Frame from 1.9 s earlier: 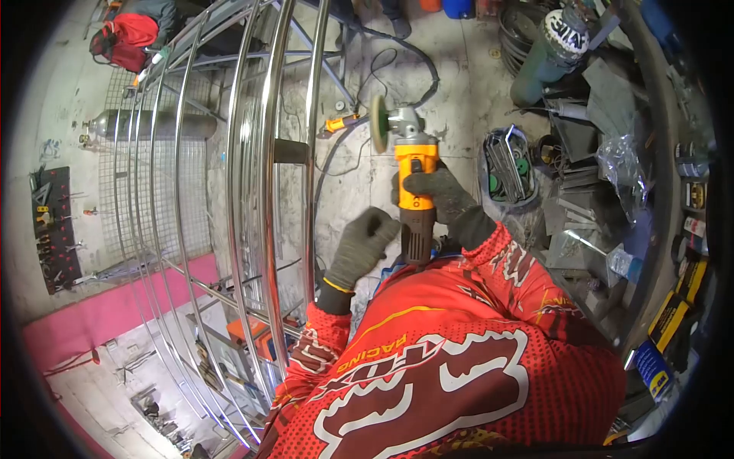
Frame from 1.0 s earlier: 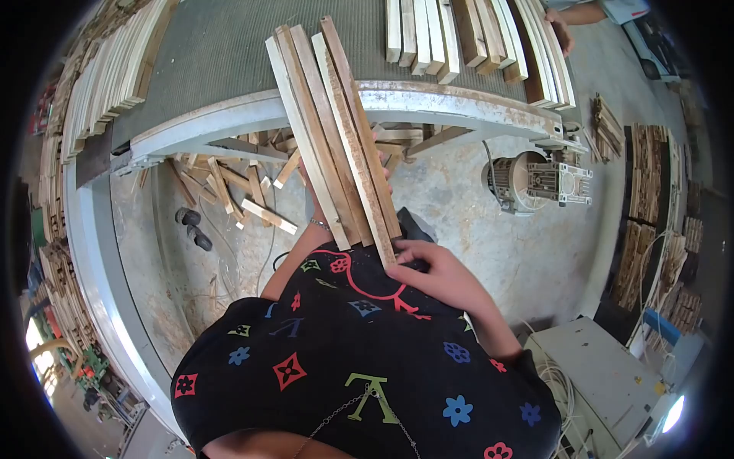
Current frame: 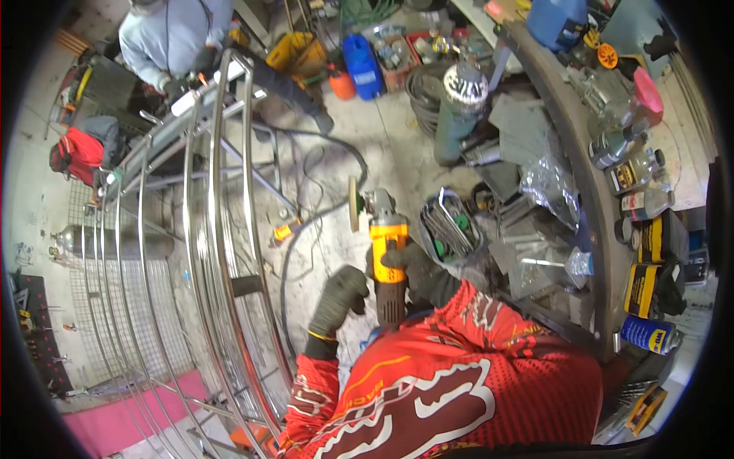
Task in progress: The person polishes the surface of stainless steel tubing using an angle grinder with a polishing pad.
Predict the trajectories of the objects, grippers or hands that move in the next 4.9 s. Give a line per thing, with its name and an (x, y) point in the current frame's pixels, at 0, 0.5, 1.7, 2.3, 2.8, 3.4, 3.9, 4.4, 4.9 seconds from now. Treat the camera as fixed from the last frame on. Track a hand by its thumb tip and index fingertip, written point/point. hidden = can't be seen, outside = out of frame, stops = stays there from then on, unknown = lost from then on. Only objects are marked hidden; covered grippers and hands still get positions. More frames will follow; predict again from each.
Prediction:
orange angle grinder with polishing pad: (389, 239) (401, 240) (428, 238) (439, 243) (436, 246) (432, 248) stops
green polishing compound piece: hidden hidden hidden (381, 206) (402, 204) stops
left hand: (365, 282)/(367, 284) (414, 300)/(409, 286) (361, 270)/(364, 279) (384, 214)/(377, 195) (402, 216)/(394, 195) (401, 214)/(394, 194) (402, 215)/(399, 191) (403, 218)/(400, 196) (397, 213)/(392, 191)
right hand: (385, 260)/(372, 250) (398, 254)/(411, 212) (416, 253)/(423, 228) (426, 260)/(430, 236) (422, 266)/(431, 234) (420, 272)/(425, 236) (418, 271)/(422, 244) (417, 271)/(420, 239) (417, 270)/(424, 236)

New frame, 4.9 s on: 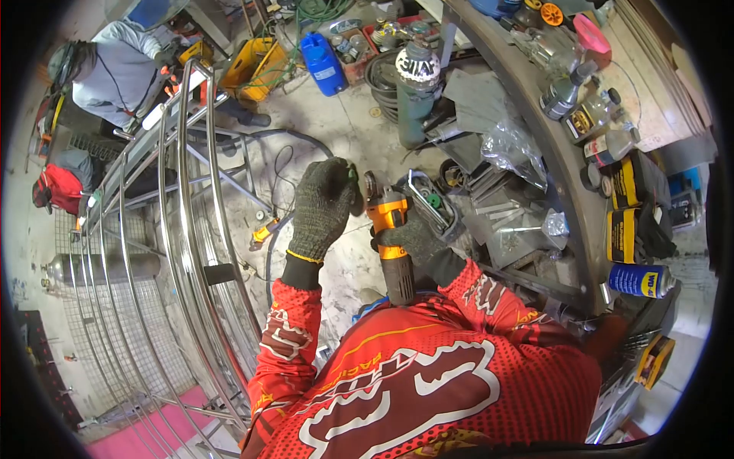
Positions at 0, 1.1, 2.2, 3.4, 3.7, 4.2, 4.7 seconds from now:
orange angle grinder with polishing pad: (388, 216) (389, 217) (385, 211) (283, 275) (278, 279) (275, 284) (271, 288)
green polishing compound piece: (351, 173) (349, 179) (336, 182) hidden hidden hidden hidden
left hand: (348, 183)/(342, 162) (346, 187)/(340, 171) (337, 191)/(328, 176) (321, 305)/(288, 276) (316, 305)/(274, 282) (310, 312)/(282, 293) (305, 315)/(275, 297)
right hand: (379, 239)/(383, 206) (378, 241)/(376, 216) (374, 233)/(376, 206) (278, 296)/(279, 248) (274, 300)/(274, 254) (269, 306)/(266, 260) (268, 310)/(261, 264)

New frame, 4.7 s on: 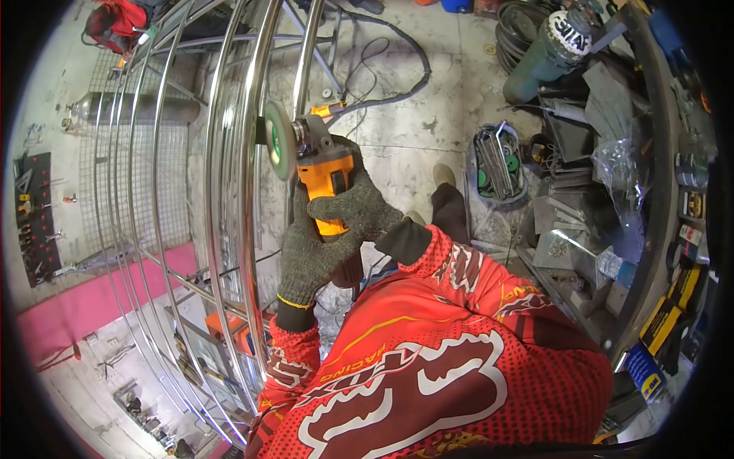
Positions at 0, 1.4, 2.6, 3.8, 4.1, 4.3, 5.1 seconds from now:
orange angle grinder with polishing pad: (326, 179) (328, 182) (344, 166) (341, 178) (319, 213) (337, 235) (378, 163)
left hand: (356, 230)/(324, 192) (358, 235)/(322, 193) (380, 235)/(362, 193) (375, 238)/(363, 202) (373, 249)/(370, 220) (379, 259)/(379, 231) (399, 249)/(389, 230)
right hand: (311, 207)/(326, 143) (313, 211)/(332, 148) (332, 191)/(354, 126) (333, 193)/(353, 141) (321, 227)/(323, 163) (331, 252)/(337, 192) (356, 191)/(396, 127)

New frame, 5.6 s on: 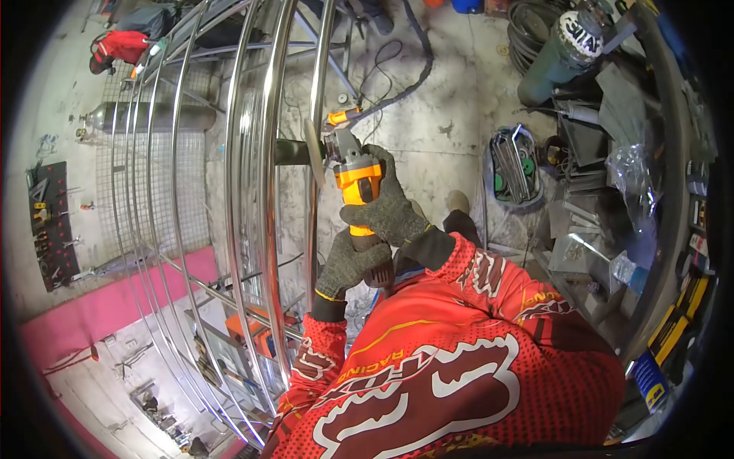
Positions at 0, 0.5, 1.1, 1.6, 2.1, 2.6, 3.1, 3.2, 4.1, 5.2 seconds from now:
orange angle grinder with polishing pad: (358, 181) (352, 180) (337, 192) (348, 184) (339, 187) (351, 184) (343, 197) (345, 196) stops
left hand: (386, 250)/(382, 231) (374, 248)/(371, 235) (365, 259)/(357, 244) (365, 251)/(368, 238) (366, 255)/(361, 237) (371, 254)/(370, 240) (369, 263)/(364, 244) (371, 263)/(368, 245) (370, 268)/(366, 253) (375, 266)/(370, 254)
right hand: (344, 211)/(366, 150) (335, 208)/(362, 152) (323, 223)/(345, 154) (331, 210)/(361, 151) (323, 218)/(349, 148) (334, 211)/(362, 155) (328, 229)/(347, 164) (330, 227)/(352, 164) (327, 231)/(351, 168) (332, 230)/(356, 168)

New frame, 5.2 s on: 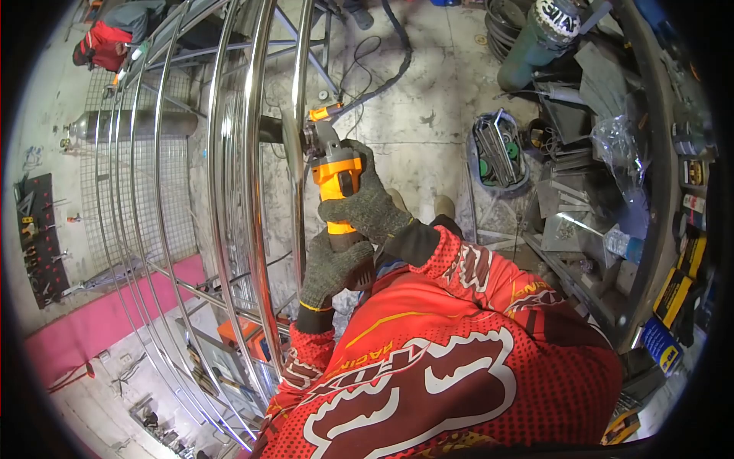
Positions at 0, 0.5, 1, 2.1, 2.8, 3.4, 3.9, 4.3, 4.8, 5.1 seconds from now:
orange angle grinder with polishing pad: (336, 178) (336, 172) (327, 172) (433, 158) (450, 178) (442, 178) (437, 178) (435, 177) (430, 162) (403, 146)
left hand: (367, 246)/(360, 236) (365, 242)/(362, 232) (365, 242)/(355, 227) (430, 233)/(423, 214) (376, 163)/(369, 151) (398, 160)/(389, 138) (392, 162)/(386, 140) (392, 162)/(385, 140) (367, 203)/(368, 199) (419, 241)/(409, 222)
right hand: (319, 210)/(341, 148) (321, 204)/(341, 143) (316, 205)/(332, 136) (418, 181)/(436, 129) (429, 201)/(456, 145) (424, 205)/(451, 146) (419, 205)/(445, 146) (417, 204)/(444, 146) (412, 188)/(436, 132) (382, 175)/(411, 117)

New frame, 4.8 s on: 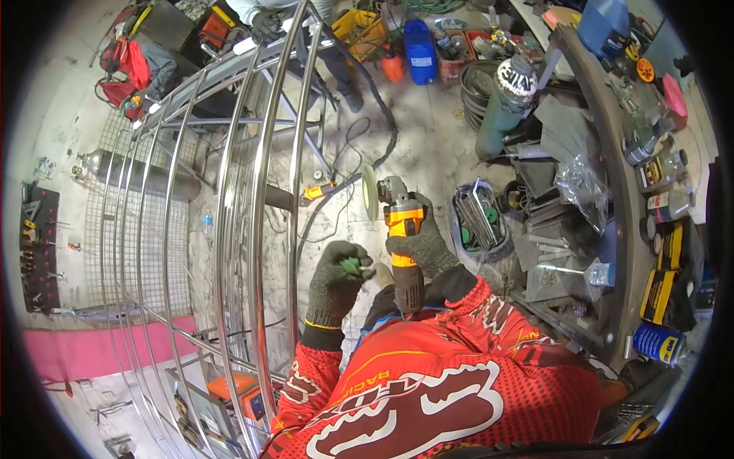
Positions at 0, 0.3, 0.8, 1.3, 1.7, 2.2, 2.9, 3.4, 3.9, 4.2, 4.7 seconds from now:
orange angle grinder with polishing pad: (403, 223) (380, 211) (352, 220) (332, 230) (328, 220) (327, 221) (322, 210) (326, 219) (320, 217) (329, 208) (324, 221)
left hand: (351, 253)/(352, 251) (396, 288)/(388, 275) (386, 284)/(382, 269) (375, 289)/(379, 270) (377, 285)/(380, 266) (375, 285)/(377, 266) (369, 275)/(376, 246) (376, 282)/(380, 264) (369, 277)/(372, 248) (364, 274)/(369, 256) (358, 284)/(360, 274)
right hand: (388, 244)/(407, 199) (363, 233)/(386, 187) (342, 245)/(358, 190) (330, 258)/(335, 201) (327, 251)/(331, 192) (321, 252)/(323, 193) (316, 239)/(314, 183) (322, 248)/(319, 193) (319, 247)/(317, 191) (323, 239)/(327, 181) (315, 250)/(325, 196)

